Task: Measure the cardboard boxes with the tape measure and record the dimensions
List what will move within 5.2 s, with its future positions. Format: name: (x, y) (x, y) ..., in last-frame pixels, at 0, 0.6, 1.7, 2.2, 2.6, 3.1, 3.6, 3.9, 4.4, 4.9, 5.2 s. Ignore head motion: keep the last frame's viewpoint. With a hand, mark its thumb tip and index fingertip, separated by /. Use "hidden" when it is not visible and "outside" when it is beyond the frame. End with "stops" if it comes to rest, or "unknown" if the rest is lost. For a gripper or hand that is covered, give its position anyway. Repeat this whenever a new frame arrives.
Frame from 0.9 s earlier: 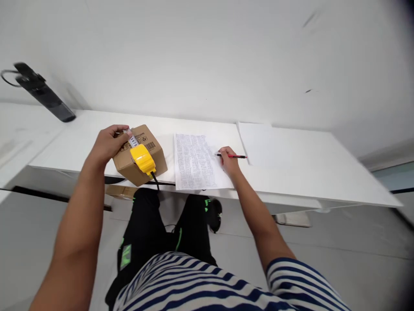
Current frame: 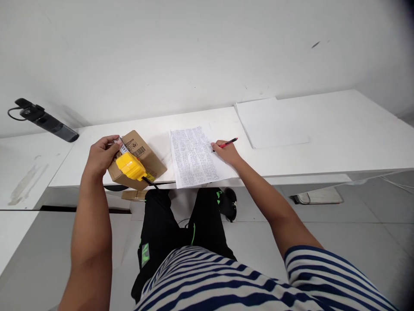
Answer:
small cardboard box: (136, 160) (136, 160) (137, 167) (134, 169) (138, 171) (139, 170) (139, 171) (132, 172) (133, 172) (138, 166) (142, 167)
yellow tape measure: (131, 167) (132, 167) (149, 163) (139, 169) (146, 175) (149, 183) (146, 179) (149, 177) (158, 154) (168, 149) (169, 147)
red and black pen: (225, 144) (226, 143) (222, 151) (187, 155) stops
left hand: (122, 143)/(120, 138) (123, 143)/(120, 138) (125, 147)/(124, 142) (125, 148)/(126, 143) (131, 147)/(132, 143) (133, 147)/(135, 144) (132, 146)/(135, 142) (117, 140)/(130, 143) (100, 139)/(112, 140) (112, 149)/(127, 140) (114, 153)/(127, 144)
right hand: (211, 144)/(220, 151) (213, 143)/(222, 149) (218, 146)/(217, 147) (132, 185)/(141, 152) (134, 185)/(147, 165) (137, 191)/(152, 178) (134, 185)/(149, 174) (138, 184)/(156, 170) (151, 162)/(161, 146) (163, 157)/(171, 146) (165, 155)/(173, 144)

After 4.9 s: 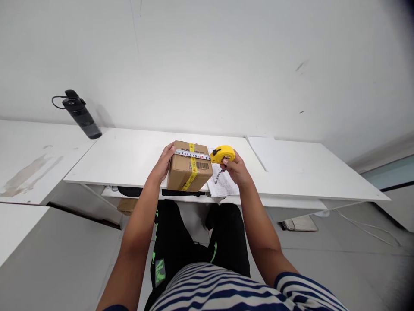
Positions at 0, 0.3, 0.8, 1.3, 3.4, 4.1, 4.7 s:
small cardboard box: (190, 166) (191, 168) (187, 171) (178, 147) (152, 147) (164, 154) (172, 159)
yellow tape measure: (223, 155) (224, 153) (249, 148) (260, 164) (251, 163) (187, 145) (193, 150)
left hand: (176, 146)/(177, 143) (176, 150)/(176, 146) (169, 167)/(163, 153) (185, 159)/(177, 148) (143, 141)/(134, 131) unknown
right hand: (222, 160)/(223, 154) (223, 158)/(223, 152) (246, 151)/(248, 151) (263, 170)/(261, 162) (246, 164)/(251, 157) (184, 135)/(183, 141) (190, 141)/(185, 144)

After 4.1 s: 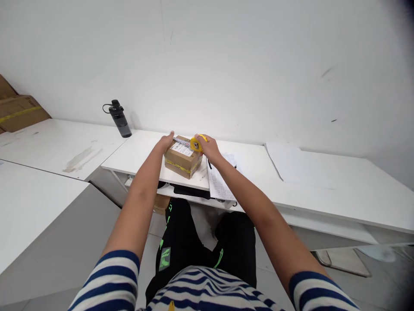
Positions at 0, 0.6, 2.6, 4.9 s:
small cardboard box: (178, 152) (185, 157) (181, 155) (181, 154)
yellow tape measure: (197, 143) (202, 148) (195, 153) (196, 153)
red and black pen: (237, 167) (237, 167) (264, 174) (272, 169)
right hand: (195, 134)/(194, 140) (200, 139)/(197, 143) (247, 169)/(249, 173) (250, 170)/(256, 176)

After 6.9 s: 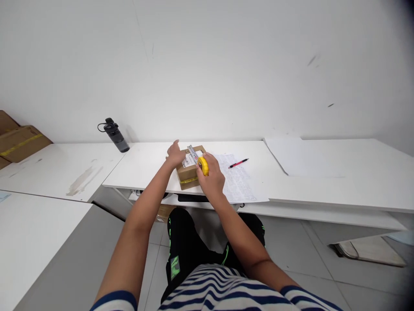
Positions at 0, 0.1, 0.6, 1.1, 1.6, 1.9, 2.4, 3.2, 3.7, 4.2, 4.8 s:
small cardboard box: (190, 168) (190, 167) (193, 168) (194, 167) (190, 166) (179, 168) (178, 170) (180, 169) (184, 168) (186, 171) (187, 170)
yellow tape measure: (203, 165) (202, 168) (199, 175) (198, 169) (219, 168) (215, 157) (193, 148) (193, 165) (197, 166) (200, 168) (202, 172)
left hand: (186, 149)/(180, 141) (190, 143)/(188, 143) (194, 146)/(192, 151) (195, 147)/(193, 151) (182, 140)/(183, 146) (155, 163)/(159, 163) (162, 155)/(161, 152) (170, 160)/(158, 156) (185, 147)/(180, 149) (189, 150)/(183, 148) (190, 150)/(184, 148)
right hand: (199, 166)/(201, 155) (198, 168)/(199, 158) (196, 176)/(197, 164) (195, 171)/(197, 160) (214, 170)/(223, 157) (209, 162)/(223, 148) (192, 154)/(194, 138) (189, 167)/(195, 152) (194, 170)/(198, 153) (195, 175)/(204, 154) (197, 179)/(207, 160)

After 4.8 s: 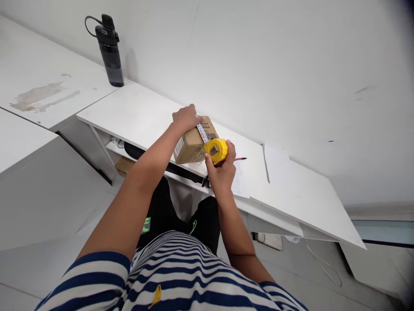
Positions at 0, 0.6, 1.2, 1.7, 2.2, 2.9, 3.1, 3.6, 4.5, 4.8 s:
small cardboard box: (194, 142) (195, 139) (198, 133) (198, 132) (197, 132) (198, 133) (197, 133) (196, 133) (192, 140) (191, 141)
yellow tape measure: (216, 150) (214, 147) (197, 141) (188, 142) (185, 138) (188, 141) (191, 140) (192, 138) (207, 146) (211, 147)
red and black pen: (239, 159) (239, 159) (247, 155) (262, 169) (261, 169) (264, 169) (263, 169) (264, 168) (245, 172) (247, 171)
left hand: (205, 120)/(197, 115) (204, 118)/(196, 114) (199, 111)/(192, 112) (197, 110)/(190, 111) (197, 111)/(190, 111) (200, 111)/(191, 113) (201, 113)/(192, 113) (201, 113)/(190, 113) (202, 116)/(192, 116) (199, 115)/(191, 115)
right hand: (207, 156)/(228, 140) (204, 158)/(224, 136) (247, 158)/(245, 154) (253, 161)/(248, 170) (249, 164)/(252, 173) (253, 163)/(259, 174) (251, 163)/(258, 174) (253, 163)/(258, 173) (244, 167)/(242, 163) (225, 156)/(234, 140)

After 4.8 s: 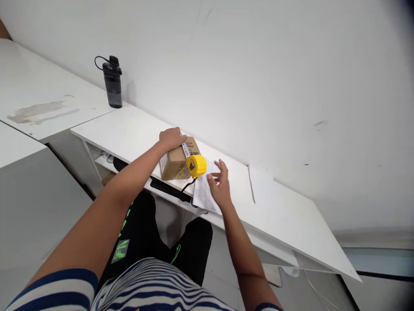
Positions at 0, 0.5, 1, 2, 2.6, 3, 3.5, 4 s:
small cardboard box: (178, 159) (177, 157) (184, 161) (185, 162) (172, 165) (169, 169) (173, 163) (173, 162)
yellow tape measure: (197, 165) (205, 161) (210, 164) (207, 169) (211, 179) (200, 175) (214, 169) (203, 158)
left hand: (186, 136)/(180, 136) (186, 132)/(175, 138) (183, 131)/(180, 134) (192, 137)/(187, 141) (152, 150)/(152, 152) (151, 143)/(163, 155) (147, 146)/(149, 147) (163, 140)/(165, 141)
right hand: (207, 174)/(217, 159) (202, 167)/(207, 160) (206, 170)/(213, 159) (203, 175)/(212, 166) (216, 182)/(210, 179) (203, 176)/(203, 176) (210, 173)/(216, 170) (196, 165)/(204, 155)

